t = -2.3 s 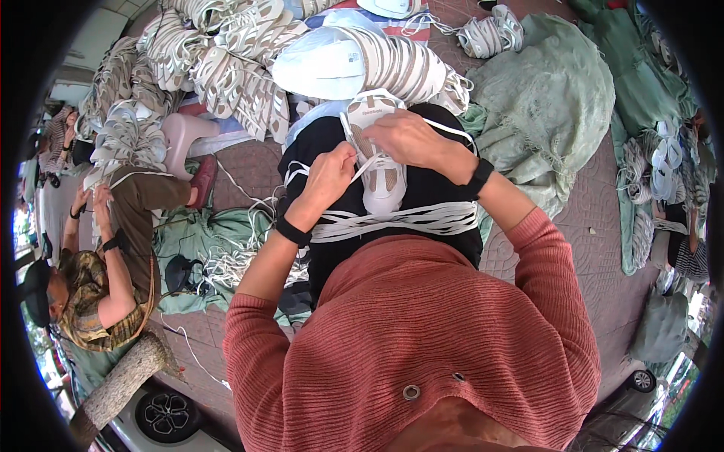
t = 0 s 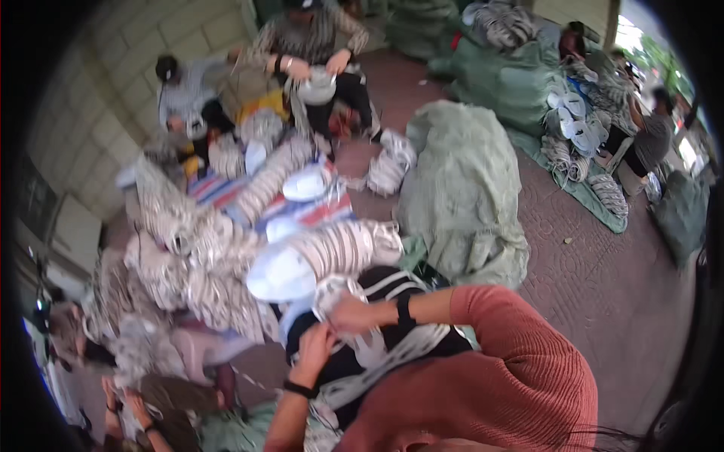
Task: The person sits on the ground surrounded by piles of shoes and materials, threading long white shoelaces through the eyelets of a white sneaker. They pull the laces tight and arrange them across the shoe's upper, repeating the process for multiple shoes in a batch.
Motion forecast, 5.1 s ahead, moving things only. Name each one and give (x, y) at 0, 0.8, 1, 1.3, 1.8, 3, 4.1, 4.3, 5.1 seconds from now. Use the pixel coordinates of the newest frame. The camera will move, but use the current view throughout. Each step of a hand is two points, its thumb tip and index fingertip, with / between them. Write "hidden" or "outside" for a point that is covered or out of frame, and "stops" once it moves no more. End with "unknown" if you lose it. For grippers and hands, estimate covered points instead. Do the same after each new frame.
long white shoelace: (353, 324) (355, 326) (351, 327) (347, 326) (355, 324) (346, 331) (362, 324) (364, 323) (332, 327)
left hand: (339, 337)/(332, 329) (336, 328)/(346, 329) (336, 338)/(336, 336) (315, 325)/(314, 322) (341, 333)/(340, 328) (250, 349)/(250, 355) (356, 322)/(358, 312) (357, 319)/(357, 312) (59, 331)/(55, 333)
right hand: (342, 331)/(344, 328) (394, 229)/(385, 224) (357, 308)/(352, 300) (361, 316)/(360, 307) (360, 224)/(365, 221) (370, 307)/(368, 306) (370, 314)/(362, 301) (368, 316)/(347, 292) (369, 309)/(361, 303)

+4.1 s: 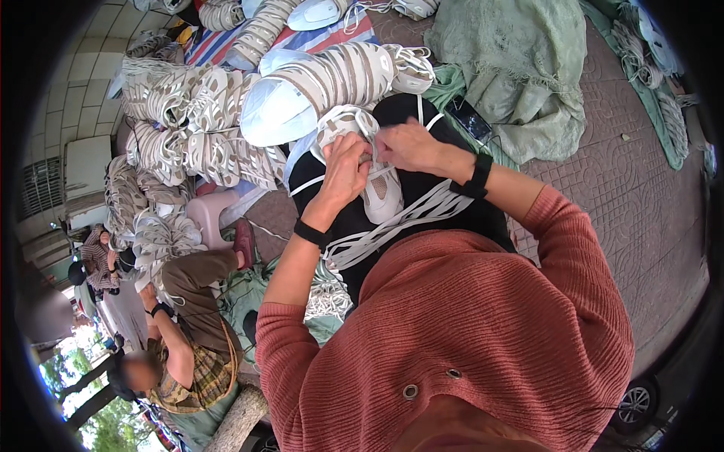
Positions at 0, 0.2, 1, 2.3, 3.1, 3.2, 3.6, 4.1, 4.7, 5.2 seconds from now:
long white shoelace: (374, 168) (376, 168) (349, 167) (364, 168) (365, 168) (365, 167) (368, 167) (365, 167) (362, 170) (353, 173)
left hand: (367, 166)/(369, 154) (368, 162)/(368, 153) (80, 289)/(78, 294) (358, 171)/(352, 167) (352, 175)/(347, 170) (352, 175)/(347, 170) (346, 169)/(342, 165) (347, 167)/(342, 164) (325, 160)/(321, 156) (291, 163)/(299, 179)
right hand: (386, 156)/(374, 139) (381, 159)/(353, 129) (382, 150)/(372, 142) (376, 155)/(371, 148) (378, 152)/(373, 145) (374, 148)/(368, 140) (381, 143)/(379, 142) (376, 146)/(377, 149) (378, 141)/(384, 145) (377, 160)/(374, 158)

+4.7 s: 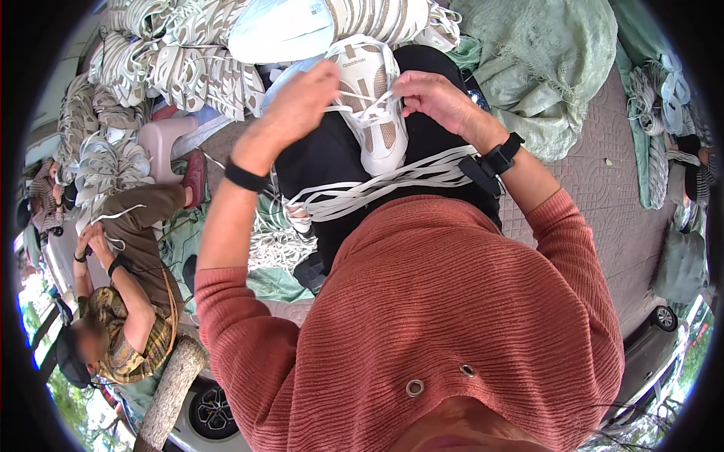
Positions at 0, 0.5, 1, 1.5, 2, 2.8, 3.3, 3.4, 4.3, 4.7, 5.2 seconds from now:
long white shoelace: (371, 112) (364, 112) (376, 113) (379, 110) (374, 110) (373, 110) (354, 114) (339, 96) (355, 114) (372, 104) (359, 115)
left hand: (329, 90)/(326, 85) (294, 82)/(298, 103) (359, 112)/(364, 104) (365, 111)/(365, 106) (355, 110)/(357, 104) (339, 98)/(349, 85) (332, 110)/(320, 130) (296, 94)/(302, 118) (86, 263)/(85, 256) (251, 128)/(259, 123) (336, 116)/(335, 117)
right hand: (399, 86)/(403, 92) (391, 106)/(388, 102) (390, 108)/(388, 106) (395, 106)/(386, 99) (395, 103)/(397, 102) (393, 105)/(391, 103) (377, 118)/(368, 112) (361, 125)/(351, 109) (660, 66)/(657, 60) (636, 114)/(635, 110) (358, 86)/(349, 84)

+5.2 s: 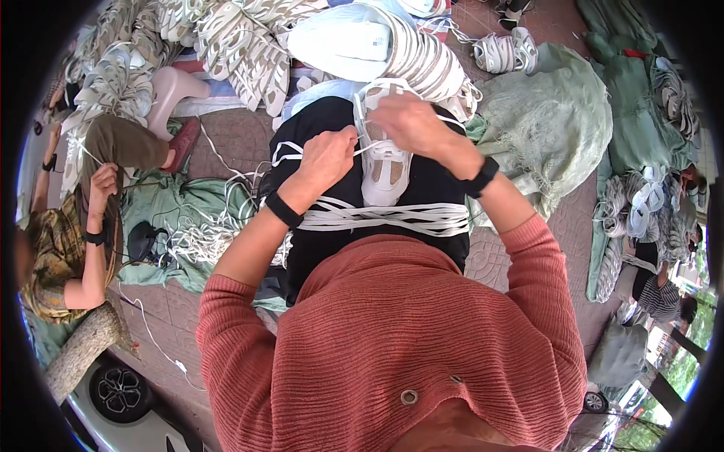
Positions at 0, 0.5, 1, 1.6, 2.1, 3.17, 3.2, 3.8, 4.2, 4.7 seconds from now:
long white shoelace: (374, 147) (374, 144) (386, 146) (395, 141) (390, 140) (387, 148) (387, 148) (392, 141) (402, 139) (374, 146)
left hand: (353, 140)/(351, 141) (361, 141)/(359, 147) (358, 155)/(355, 148) (363, 141)/(364, 136) (368, 145)/(371, 137) (370, 142)/(368, 138) (367, 142)/(365, 138) (371, 133)/(374, 120) (388, 138)/(387, 133) (227, 94)/(217, 97)
right hand: (386, 122)/(379, 116) (378, 132)/(371, 128) (393, 115)/(392, 122) (632, 132)/(630, 128) (628, 136)/(626, 130) (402, 133)/(406, 131) (403, 133)/(407, 131) (434, 108)/(437, 105) (427, 135)/(422, 128) (414, 145)/(413, 141)

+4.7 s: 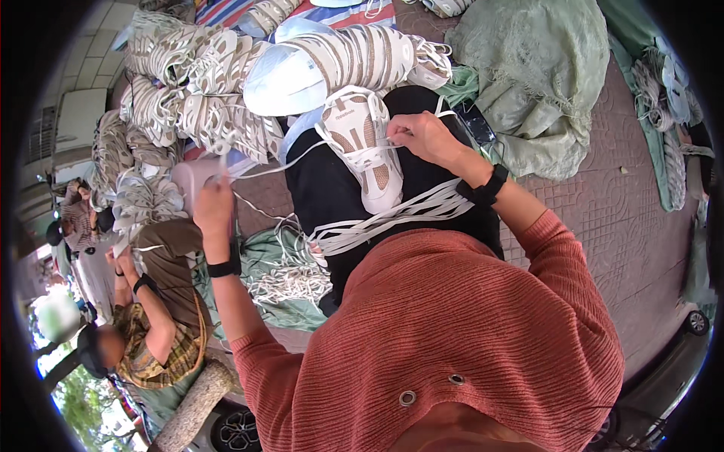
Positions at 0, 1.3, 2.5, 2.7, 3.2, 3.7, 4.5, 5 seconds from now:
long white shoelace: (362, 155) (381, 147) (362, 138) (349, 143) (357, 142) (362, 134) (370, 141) (379, 145)
left hand: (226, 174)/(220, 179) (372, 146)/(374, 133) (54, 238)/(54, 252) (65, 249)/(69, 253) (99, 197)/(105, 181) (110, 194)/(112, 196) (149, 169)/(148, 168) (375, 146)/(370, 139)
right hand: (395, 137)/(393, 134) (393, 134)/(394, 132) (393, 120)/(382, 105) (383, 125)/(373, 113) (382, 142)/(380, 139) (380, 136)/(372, 130) (385, 143)/(379, 134) (401, 136)/(394, 125)

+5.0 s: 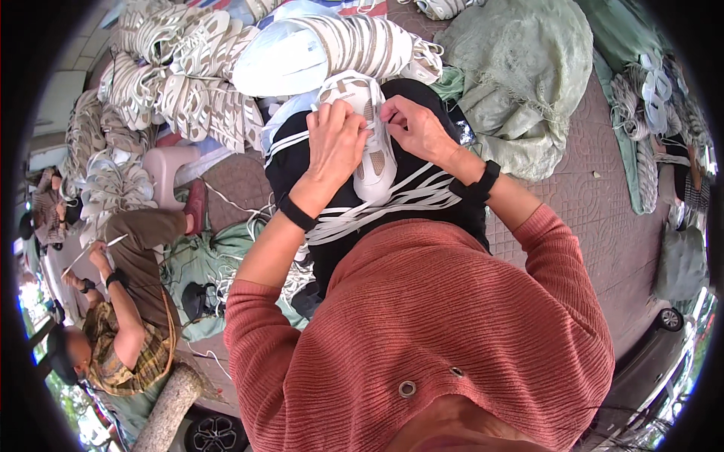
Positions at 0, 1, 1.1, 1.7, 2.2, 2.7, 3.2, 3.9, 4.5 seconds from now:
long white shoelace: (371, 133) (360, 134) (360, 136) (324, 124) (306, 128) (353, 130) (365, 125) (353, 137) (352, 125)
left hand: (367, 134)/(363, 126) (338, 128)/(333, 121) (341, 131)/(337, 125) (253, 116)/(262, 137) (108, 166)/(112, 161) (92, 269)/(94, 252) (305, 127)/(306, 126) (330, 134)/(330, 136) (329, 140)/(319, 139)
right hand: (392, 126)/(387, 115) (368, 131)/(380, 137) (367, 127)/(378, 135) (354, 140)/(349, 133) (336, 147)/(339, 149) (575, 21)/(572, 13) (566, 81)/(561, 77) (342, 121)/(336, 119) (336, 133)/(334, 127)

